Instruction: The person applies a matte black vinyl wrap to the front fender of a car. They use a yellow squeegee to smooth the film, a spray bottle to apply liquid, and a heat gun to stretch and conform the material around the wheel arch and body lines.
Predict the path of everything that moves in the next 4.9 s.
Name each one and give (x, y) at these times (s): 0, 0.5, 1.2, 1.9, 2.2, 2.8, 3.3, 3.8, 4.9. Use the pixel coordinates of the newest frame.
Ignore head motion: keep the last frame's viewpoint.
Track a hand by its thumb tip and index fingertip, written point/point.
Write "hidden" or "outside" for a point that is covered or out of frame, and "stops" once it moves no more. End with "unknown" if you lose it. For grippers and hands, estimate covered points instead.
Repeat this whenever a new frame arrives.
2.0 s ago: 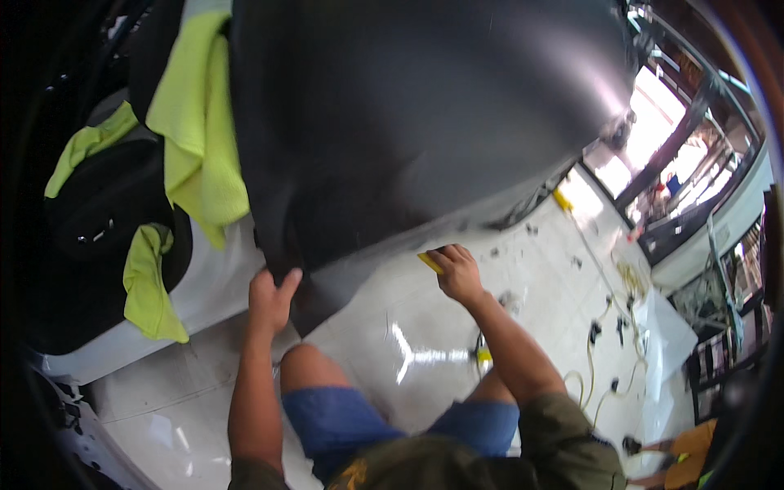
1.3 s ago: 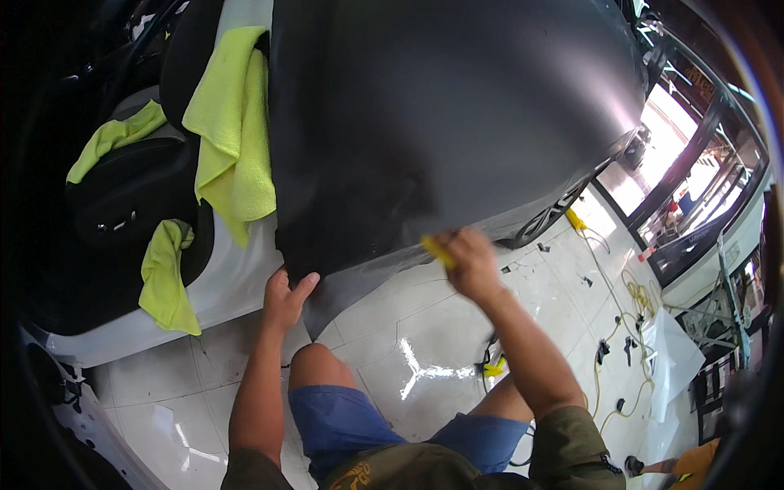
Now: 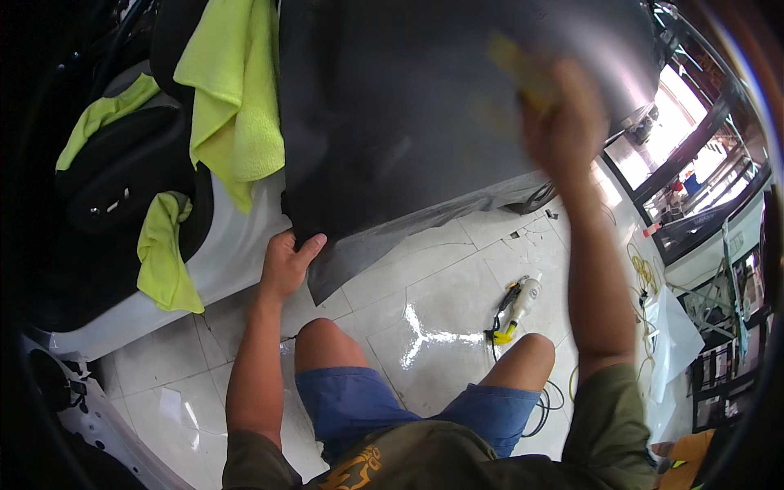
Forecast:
yellow squeegee: (522, 71) (399, 213) (453, 75) (461, 21) (383, 262) (392, 223) (490, 157) (489, 145) (530, 123)
matte black vinyl wrap sheet: (435, 116) (459, 103) (460, 90) (453, 112) (441, 112) (413, 68) stops
left hand: (317, 238)/(322, 232) (325, 232)/(329, 224) (290, 207)/(306, 233) (290, 208)/(296, 237) (303, 215)/(313, 231) (299, 224)/(289, 219) (425, 95)/(450, 40) (415, 92)/(434, 36) (440, 40)/outside
right hand: (509, 95)/(511, 60) (422, 216)/(405, 194) (459, 98)/(442, 57) (448, 79)/(443, 38) (399, 253)/(387, 235) (391, 245)/(392, 220) (490, 171)/(508, 152) (498, 161)/(506, 142) (537, 137)/(551, 122)

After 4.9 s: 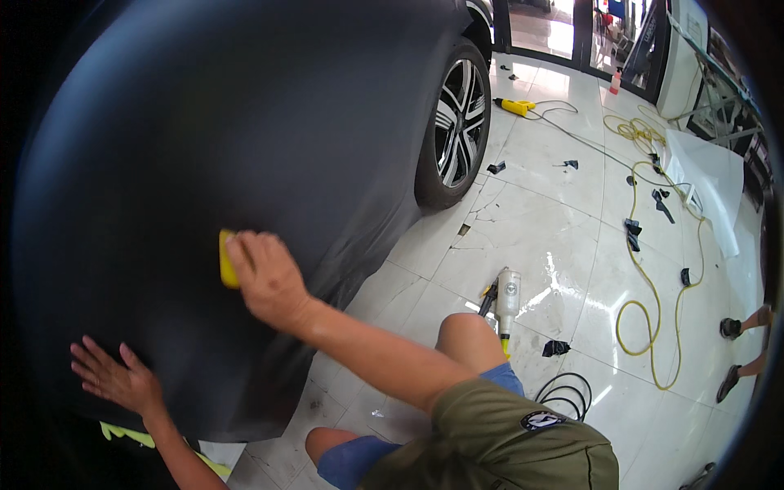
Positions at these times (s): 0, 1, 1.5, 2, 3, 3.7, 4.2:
yellow squeegee: (230, 258) (333, 108) (382, 88) (431, 72) (477, 58) (406, 134) (426, 210)
left hand: (116, 342)/(84, 332) (118, 362)/(82, 354) (117, 358)/(81, 352) (118, 360)/(81, 353) (123, 345)/(87, 338) (121, 361)/(83, 357) (123, 356)/(86, 352)
right hand: (266, 242)/(259, 214) (326, 95)/(334, 103) (375, 87)/(381, 85) (430, 62)/(426, 65) (473, 59)/(475, 60) (417, 139)/(402, 120) (435, 209)/(421, 199)

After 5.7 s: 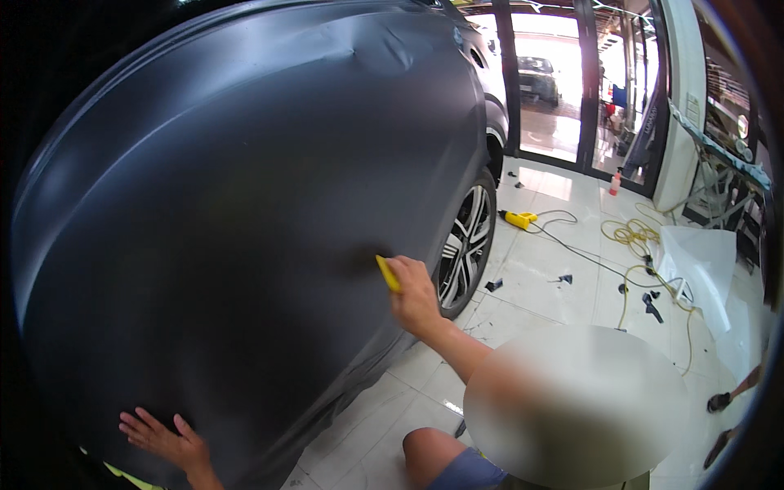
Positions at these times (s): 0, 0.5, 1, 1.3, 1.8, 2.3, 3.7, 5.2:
yellow squeegee: (388, 273) (391, 242) (470, 138) (438, 176) (447, 159) (427, 183) (467, 142) (486, 148)
right hand: (395, 285)/(392, 263) (401, 266)/(398, 237) (469, 150)/(468, 142) (448, 184)/(451, 161) (449, 154)/(452, 158) (429, 187)/(431, 184) (465, 135)/(468, 134) (486, 141)/(479, 144)

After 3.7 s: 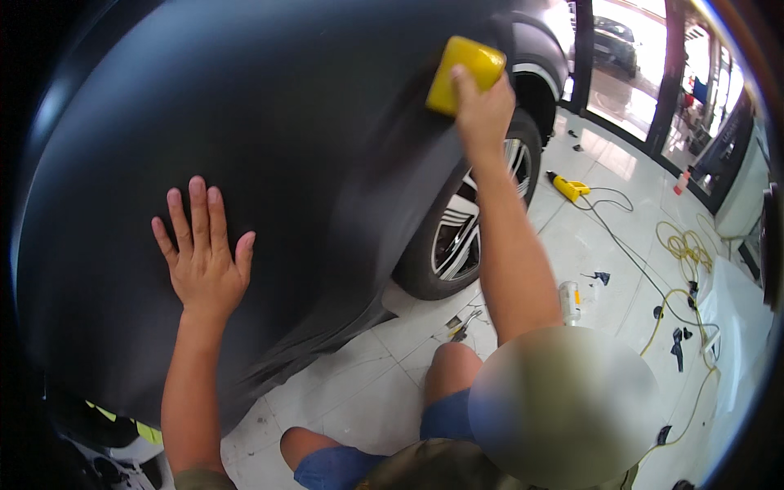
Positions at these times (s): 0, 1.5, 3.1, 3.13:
yellow squeegee: (466, 76) (496, 91) (494, 54) (452, 82)
left hand: (245, 228)/(211, 183) (239, 244)/(208, 200) (358, 283)/(352, 238) (345, 288)/(341, 245)
right hand: (459, 65)/(471, 64) (502, 80)/(495, 83) (499, 76)/(494, 57) (474, 107)/(468, 85)

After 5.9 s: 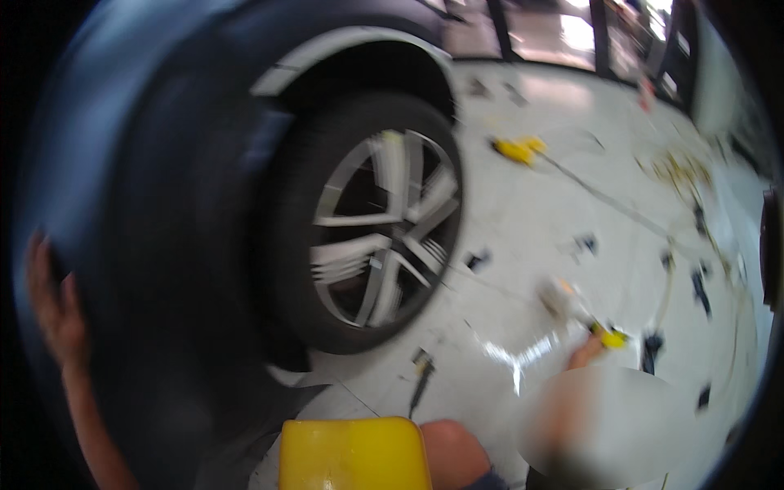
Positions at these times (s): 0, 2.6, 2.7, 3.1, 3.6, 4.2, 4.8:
yellow squeegee: (354, 457) (225, 224) (252, 345) (185, 172) (190, 116) (180, 212) (142, 322)
white spray bottle with yellow nozzle: (576, 309) (587, 349) stops
right hand: (601, 325)/(600, 325) (183, 286)/(204, 255) (211, 362)/(220, 340) (158, 211)/(184, 187) (172, 129)/(209, 113) (178, 171)/(201, 155) (159, 321)/(161, 309)

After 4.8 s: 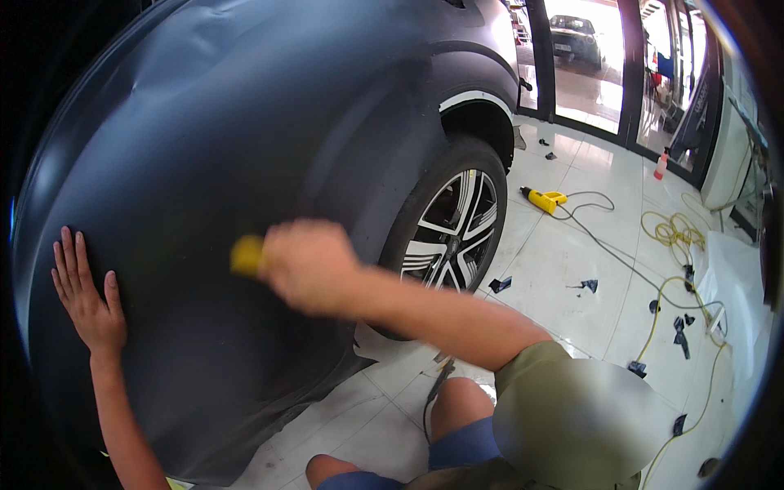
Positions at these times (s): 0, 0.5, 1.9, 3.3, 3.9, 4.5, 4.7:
yellow squeegee: (250, 256) (331, 248) outside stops
matte black vinyl wrap sheet: (214, 239) (214, 239) (257, 380) (254, 388) (243, 387) (232, 401) (233, 399)
black spray gun with hose: (443, 372) (443, 372) (424, 386) (412, 412) hidden hidden hidden
left hand: (106, 263)/(83, 224) (107, 262)/(84, 225) (280, 435)/(280, 434) (323, 475)/(322, 462) (330, 480)/(333, 471) (316, 489)/(318, 483) (314, 489)/(318, 484)
right hand: (286, 257)/(292, 246) (354, 219)/(363, 200) (413, 401)/(416, 393) (399, 426)/(394, 412) (359, 423)/(359, 407) (349, 438)/(349, 422) (347, 445)/(349, 429)

